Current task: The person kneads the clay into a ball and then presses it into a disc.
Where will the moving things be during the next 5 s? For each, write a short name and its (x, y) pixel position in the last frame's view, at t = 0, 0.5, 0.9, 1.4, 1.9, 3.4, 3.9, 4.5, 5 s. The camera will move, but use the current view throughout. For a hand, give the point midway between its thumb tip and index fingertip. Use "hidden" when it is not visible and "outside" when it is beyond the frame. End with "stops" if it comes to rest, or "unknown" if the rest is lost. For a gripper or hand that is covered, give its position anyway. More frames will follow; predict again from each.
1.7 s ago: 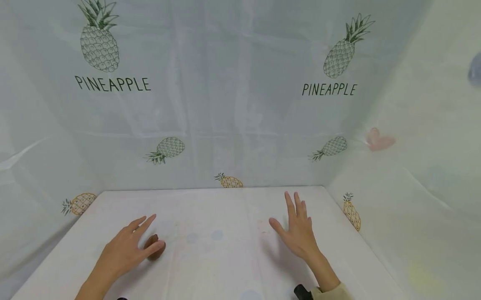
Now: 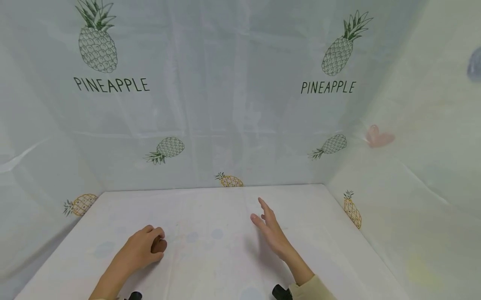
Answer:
brown lump of clay: (158, 246) (172, 238) (190, 232) (209, 225) (226, 222) (245, 218) (238, 218) (236, 212) (227, 211)
left hand: (161, 253) (175, 241) (193, 234) (214, 228) (231, 226) (250, 212) (230, 202) (224, 186) (206, 178)
right hand: (257, 208) (253, 208) (252, 204) (252, 198) (253, 193) (260, 180) (255, 179) (254, 176) (246, 177)

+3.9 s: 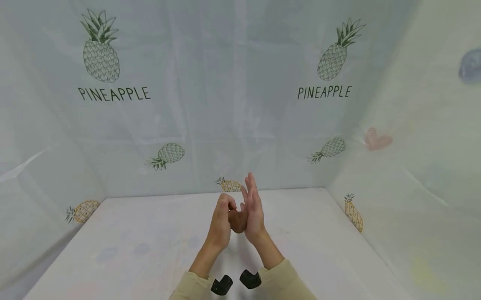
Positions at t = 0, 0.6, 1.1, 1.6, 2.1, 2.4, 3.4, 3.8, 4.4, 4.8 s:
brown lump of clay: (238, 221) (235, 215) (227, 214) (227, 217) (218, 221) (231, 217) (214, 222) (219, 220) (237, 219) (223, 222)
left hand: (230, 206) (223, 189) (205, 182) (207, 184) (198, 184) (209, 188) (191, 186) (201, 188) (220, 195) (203, 191)
right hand: (253, 182) (252, 180) (245, 180) (243, 179) (238, 184) (250, 178) (228, 190) (237, 185) (254, 178) (233, 187)

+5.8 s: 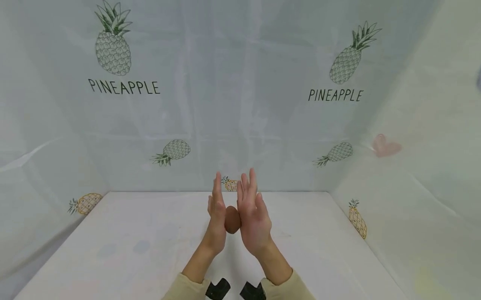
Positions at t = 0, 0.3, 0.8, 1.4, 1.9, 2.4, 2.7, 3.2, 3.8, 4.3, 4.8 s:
brown lump of clay: (232, 220) (241, 221) (221, 227) (228, 225) (242, 224) (236, 224) (229, 226) (236, 225) (225, 228) (213, 227) (239, 228)
left hand: (218, 188) (227, 194) (199, 182) (210, 186) (232, 195) (221, 191) (210, 186) (218, 191) (206, 188) (189, 180) (225, 192)
right hand: (256, 181) (258, 179) (231, 190) (240, 188) (259, 178) (243, 183) (237, 188) (255, 182) (239, 187) (230, 192) (260, 179)

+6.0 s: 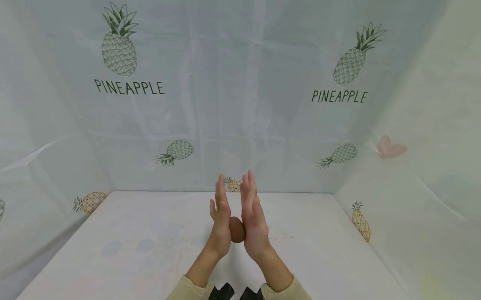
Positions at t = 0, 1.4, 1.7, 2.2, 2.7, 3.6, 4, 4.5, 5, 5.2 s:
brown lump of clay: (237, 230) (228, 229) (239, 228) (244, 229) (225, 231) (243, 230) (236, 230) (223, 230) (241, 229) (248, 228)
left hand: (221, 190) (209, 185) (225, 192) (231, 194) (203, 183) (230, 193) (220, 190) (197, 182) (228, 192) (235, 196)
right hand: (254, 185) (243, 189) (257, 182) (259, 180) (232, 194) (259, 182) (248, 186) (235, 191) (264, 181) (271, 179)

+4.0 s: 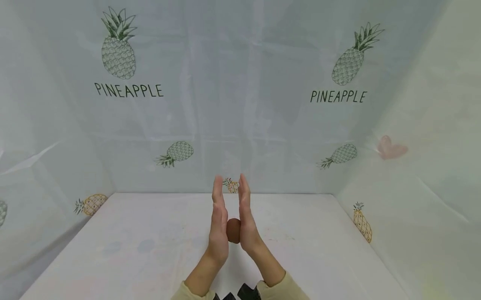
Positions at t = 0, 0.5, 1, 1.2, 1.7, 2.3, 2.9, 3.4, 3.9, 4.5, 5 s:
brown lump of clay: (234, 231) (220, 231) (239, 230) (246, 229) (222, 230) (233, 229) (242, 229) (221, 231) (240, 229) (227, 232) (234, 230)
left hand: (217, 191) (194, 183) (225, 193) (232, 197) (201, 186) (217, 191) (225, 196) (198, 184) (223, 194) (209, 191) (217, 191)
right hand: (246, 187) (233, 192) (262, 182) (269, 179) (235, 191) (252, 184) (254, 182) (231, 193) (262, 183) (240, 190) (258, 186)

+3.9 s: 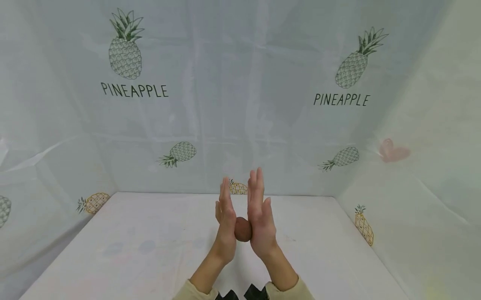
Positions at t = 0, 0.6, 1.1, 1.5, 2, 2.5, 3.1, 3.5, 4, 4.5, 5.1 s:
brown lump of clay: (243, 229) (230, 232) (237, 230) (252, 230) (241, 230) (226, 231) (248, 231) (241, 231) (227, 232) (240, 231) (239, 231)
left hand: (227, 194) (213, 191) (220, 192) (238, 201) (226, 195) (206, 184) (235, 197) (229, 194) (207, 184) (224, 192) (225, 193)
right hand: (266, 183) (244, 191) (261, 187) (280, 180) (256, 186) (243, 191) (270, 182) (257, 185) (240, 193) (258, 187) (254, 187)

